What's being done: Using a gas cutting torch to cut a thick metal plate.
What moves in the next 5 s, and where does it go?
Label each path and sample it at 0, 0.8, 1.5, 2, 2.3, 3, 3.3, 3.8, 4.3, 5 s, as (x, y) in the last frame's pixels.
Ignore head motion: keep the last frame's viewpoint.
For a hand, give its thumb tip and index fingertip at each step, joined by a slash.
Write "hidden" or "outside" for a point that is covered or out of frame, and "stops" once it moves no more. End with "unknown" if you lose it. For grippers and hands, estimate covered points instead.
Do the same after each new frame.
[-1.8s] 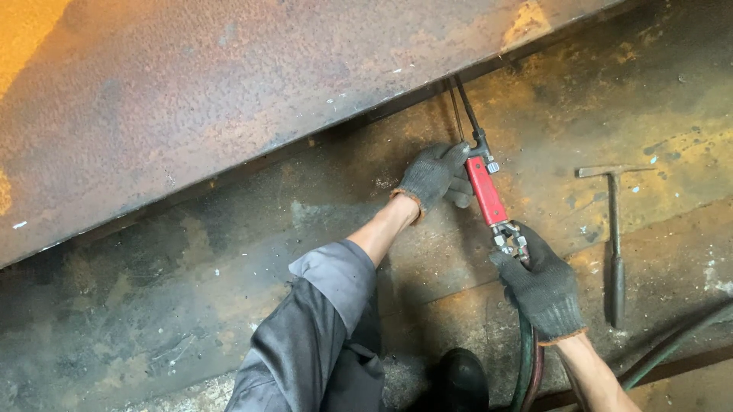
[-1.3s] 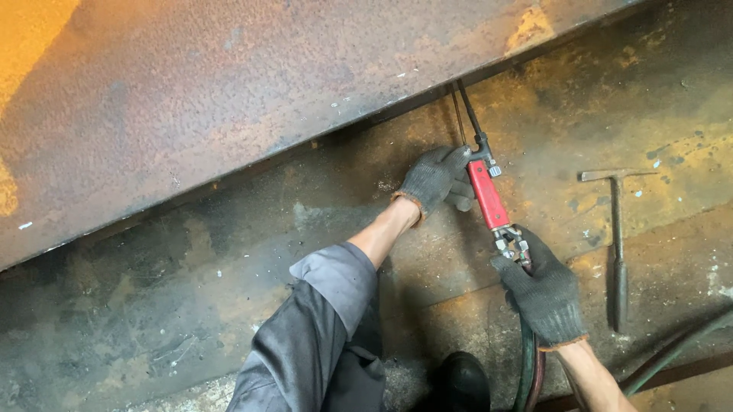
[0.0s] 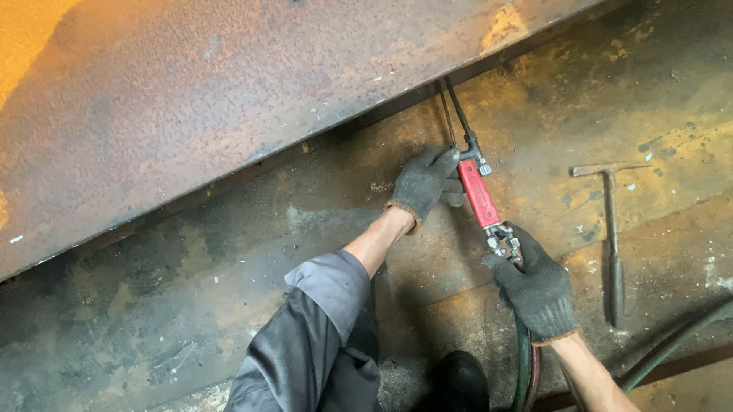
red-handled gas cutting torch: (478, 191) (479, 192) (477, 191) (478, 192) (478, 193) (505, 179) (508, 177) (500, 181) (508, 195) (492, 197)
left hand: (453, 153)/(459, 156) (455, 158)/(458, 154) (453, 155)/(459, 155) (453, 152)/(461, 159) (453, 151)/(460, 159) (469, 152)/(469, 154) (483, 146)/(476, 159) (473, 148)/(476, 160) (495, 166)/(491, 162) (466, 160)/(472, 165)
right hand: (488, 260)/(502, 226) (490, 263)/(501, 229) (487, 261)/(501, 228) (488, 262)/(501, 229) (489, 263)/(504, 230) (481, 190)/(482, 178) (475, 180)/(474, 167) (531, 204)/(530, 192) (524, 258)/(530, 240) (505, 263)/(518, 231)

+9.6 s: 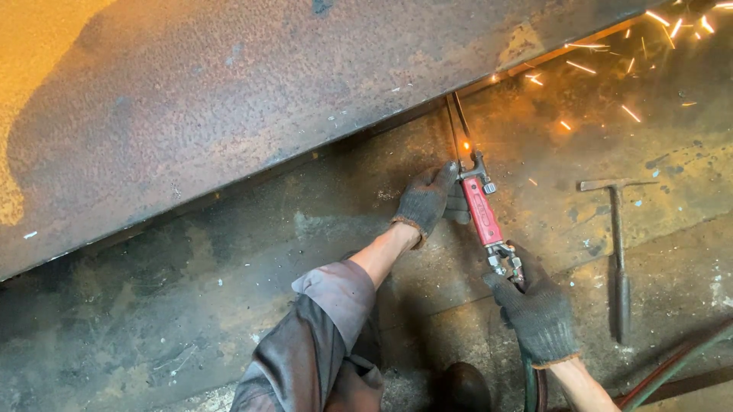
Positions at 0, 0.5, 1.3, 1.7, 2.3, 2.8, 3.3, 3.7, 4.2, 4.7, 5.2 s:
right hand: (486, 275)/(507, 249) (485, 276)/(508, 248) (486, 281)/(505, 250) (486, 281)/(505, 252) (484, 279)/(504, 252) (488, 284)/(506, 253) (484, 283)/(505, 255) (484, 284)/(507, 255) (488, 287)/(506, 255) stops

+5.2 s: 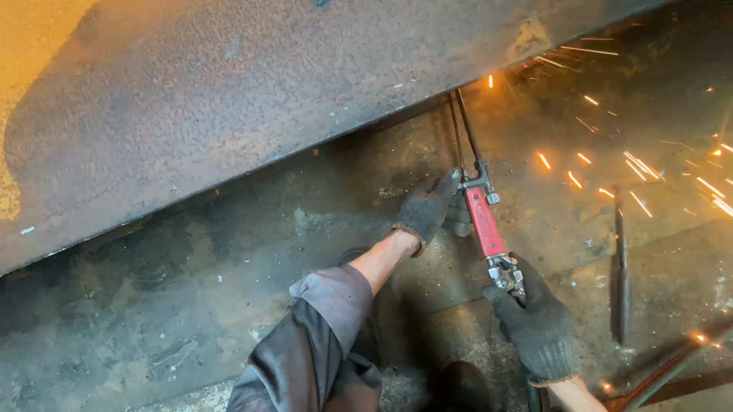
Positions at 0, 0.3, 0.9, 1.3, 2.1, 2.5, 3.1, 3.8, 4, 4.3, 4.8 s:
red-handled gas cutting torch: (483, 219) (483, 219) (483, 220) (483, 220) (481, 222) (480, 220) (478, 217) (477, 212) (476, 210) (476, 208) (475, 202)
left hand: (454, 172)/(467, 185) (455, 171)/(466, 187) (454, 174)/(466, 188) (454, 172)/(467, 188) (449, 176)/(460, 193) (448, 176)/(457, 190) (445, 172)/(457, 186) (444, 166)/(457, 182) (444, 165)/(457, 179) (443, 164)/(455, 175) (446, 157)/(458, 168)
right hand: (489, 291)/(507, 259) (489, 292)/(511, 258) (487, 292)/(512, 259) (487, 289)/(513, 260) (487, 290)/(509, 259) (483, 288)/(510, 258) (483, 286)/(508, 255) (481, 279)/(503, 248) (483, 280)/(502, 246) (483, 276)/(505, 242) (484, 270)/(499, 238)

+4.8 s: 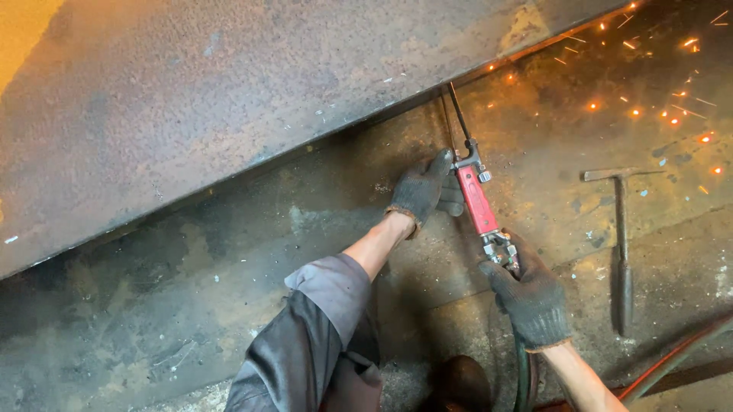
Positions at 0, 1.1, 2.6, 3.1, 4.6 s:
red-handled gas cutting torch: (475, 197) (547, 323) outside outside outside
left hand: (446, 152)/(458, 162) (535, 289)/(535, 290) outside outside outside
right hand: (485, 265)/(500, 233) outside/(590, 360) outside outside outside

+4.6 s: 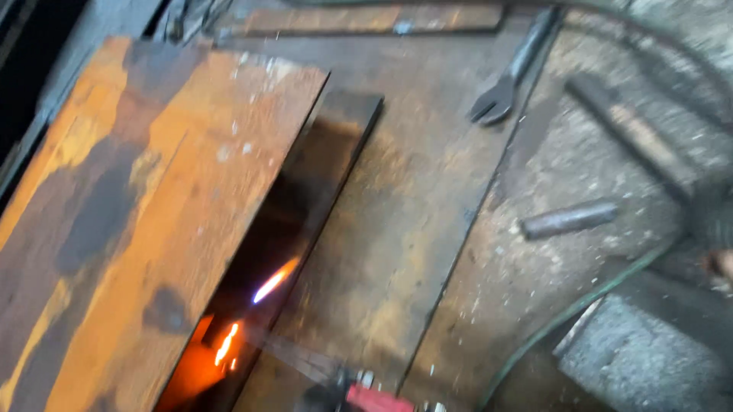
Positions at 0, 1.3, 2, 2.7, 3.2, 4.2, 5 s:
red-handled gas cutting torch: (376, 399) (308, 385) (311, 374) (305, 375) (305, 375) (310, 374) (314, 346)
metal chipping hammer: hidden (381, 403) (342, 301) (286, 267) (284, 276) (269, 274) (375, 273)
left hand: (349, 378)/(358, 396) (286, 353)/(298, 375) (288, 348)/(300, 368) (284, 352)/(293, 367) (284, 350)/(295, 369) (287, 351)/(297, 364) (289, 318)/(300, 319)
right hand: (596, 314)/(589, 312) outside (361, 316)/(375, 307) (290, 266)/(304, 259) (301, 273)/(316, 268) (290, 273)/(305, 263) (334, 384)/(335, 339)

